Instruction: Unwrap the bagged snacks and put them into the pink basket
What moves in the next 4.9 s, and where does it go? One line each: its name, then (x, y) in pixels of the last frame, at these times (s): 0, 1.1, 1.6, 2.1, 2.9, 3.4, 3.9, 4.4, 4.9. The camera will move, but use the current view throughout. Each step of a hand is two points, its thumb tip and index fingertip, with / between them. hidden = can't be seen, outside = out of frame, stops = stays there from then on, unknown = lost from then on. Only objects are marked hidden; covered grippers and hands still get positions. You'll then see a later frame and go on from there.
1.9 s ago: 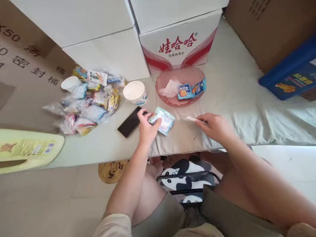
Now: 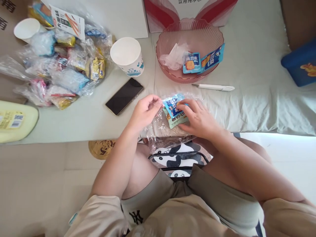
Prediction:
clear plastic bag: (165, 128) (164, 113) (161, 127) (169, 125) (167, 127) (167, 120) (167, 116) (180, 116) (189, 111)
green and blue snack packets: (176, 111) (207, 72) (190, 64) stops
crumpled plastic wad: (175, 57) (175, 57) (175, 57) (175, 57) (128, 51) hidden hidden hidden hidden
white paper cup: (127, 57) (127, 57) (127, 57) (127, 57) (127, 57) (133, 50) (141, 42) stops
left hand: (163, 102)/(162, 105) (148, 95)/(146, 102) (168, 116)/(165, 119) (168, 69)/(167, 67) (128, 63)/(126, 60) unknown
right hand: (181, 122)/(175, 108) (224, 64)/(210, 63) (174, 124)/(168, 106) (176, 123)/(178, 124) (177, 124)/(174, 124) (179, 122)/(173, 122) (178, 117)/(178, 118) (192, 112)/(195, 104) (195, 116)/(189, 105)

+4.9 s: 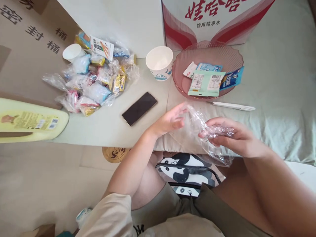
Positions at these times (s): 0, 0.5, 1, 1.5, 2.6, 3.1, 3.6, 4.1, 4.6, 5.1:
clear plastic bag: (203, 134) (187, 122) (187, 123) (186, 125) (207, 165) (202, 156) (196, 151) (193, 149) (199, 153) (201, 152)
left hand: (188, 124)/(190, 110) (170, 111)/(163, 113) (160, 111)/(147, 96) (157, 109)/(157, 104) (188, 127)/(181, 121) (168, 109)/(166, 108) (186, 127)/(179, 126) (182, 122)/(176, 116) (189, 138)/(183, 132) (189, 135)/(188, 126)
right hand: (210, 140)/(203, 127) (217, 119)/(215, 105) (227, 118)/(227, 108) (220, 119)/(217, 112) (190, 146)/(189, 141) (197, 142)/(199, 140) (196, 139)/(196, 140) (195, 137)/(195, 139) (197, 135)/(193, 121) (201, 126)/(198, 128)

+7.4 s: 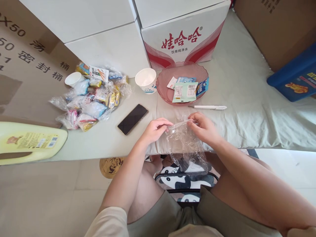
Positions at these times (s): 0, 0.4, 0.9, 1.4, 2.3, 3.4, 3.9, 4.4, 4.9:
clear plastic bag: (185, 145) (186, 146) (185, 141) (175, 139) (176, 131) (174, 129) (178, 127) (177, 136) (174, 129)
left hand: (167, 126)/(173, 127) (168, 127)/(173, 128) (171, 124)/(169, 115) (169, 121)/(165, 113) (173, 124)/(170, 124) (170, 123)/(170, 122) (163, 128)/(164, 123) (168, 121)/(167, 131) (169, 124)/(159, 109)
right hand: (188, 122)/(190, 124) (187, 121)/(190, 123) (185, 123)/(188, 118) (181, 128)/(182, 122) (181, 126)/(183, 122) (181, 124)/(180, 121) (190, 121)/(188, 123) (185, 120)/(189, 126) (181, 127)/(183, 120)

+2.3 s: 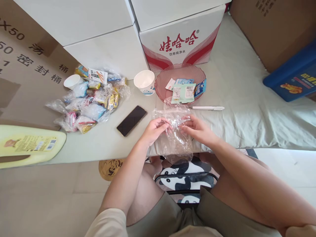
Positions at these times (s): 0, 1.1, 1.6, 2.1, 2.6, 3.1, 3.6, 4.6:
clear plastic bag: (175, 132) (172, 130) (176, 128) (176, 137) (172, 130) (175, 125) (177, 120) (177, 125)
left hand: (172, 125)/(169, 125) (169, 124)/(169, 123) (162, 129)/(163, 125) (167, 122)/(166, 132) (167, 125)/(158, 111) (169, 125)/(168, 120) (160, 116)/(159, 115) (178, 126)/(176, 122)
right hand: (180, 127)/(182, 123) (180, 125)/(178, 122) (188, 122)/(187, 124) (184, 121)/(187, 127) (179, 128)/(182, 121) (186, 119)/(187, 119) (186, 121)/(189, 115) (180, 125)/(180, 122)

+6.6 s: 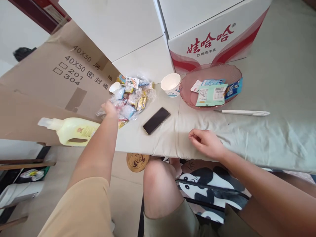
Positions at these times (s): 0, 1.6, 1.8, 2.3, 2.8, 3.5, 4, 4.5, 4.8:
blue snack in clear plastic: hidden hidden (191, 118) (205, 110) (208, 124) (211, 117) (212, 118) (204, 120) (206, 115)
right hand: (191, 139)/(190, 141) (193, 140)/(190, 139) (197, 140)/(196, 123) (209, 123)/(207, 120) (207, 129)/(211, 123) (222, 115)/(219, 106) (214, 121)/(217, 108) (213, 120)/(215, 120) (212, 122)/(210, 122)

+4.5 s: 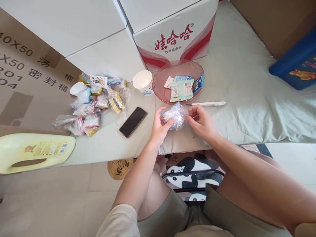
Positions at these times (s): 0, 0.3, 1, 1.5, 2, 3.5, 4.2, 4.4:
white utility knife: (207, 104) (207, 104) (207, 104) (203, 104) (195, 115) (200, 110) (204, 111) (204, 111)
blue snack in clear plastic: (175, 117) (177, 113) (175, 119) (159, 110) (156, 114) (168, 121) (168, 127) (167, 128)
left hand: (174, 117)/(166, 108) (180, 119)/(173, 107) (178, 124)/(168, 114) (164, 115)/(151, 106) (162, 118)/(150, 110) (148, 119)/(144, 109) (159, 123)/(159, 126) (153, 120)/(155, 124)
right hand: (185, 115)/(187, 115) (184, 117)/(183, 117) (179, 126)/(184, 121) (204, 107)/(202, 100) (194, 118)/(196, 123) (203, 114)/(199, 110) (185, 125)/(181, 127) (184, 126)/(177, 123)

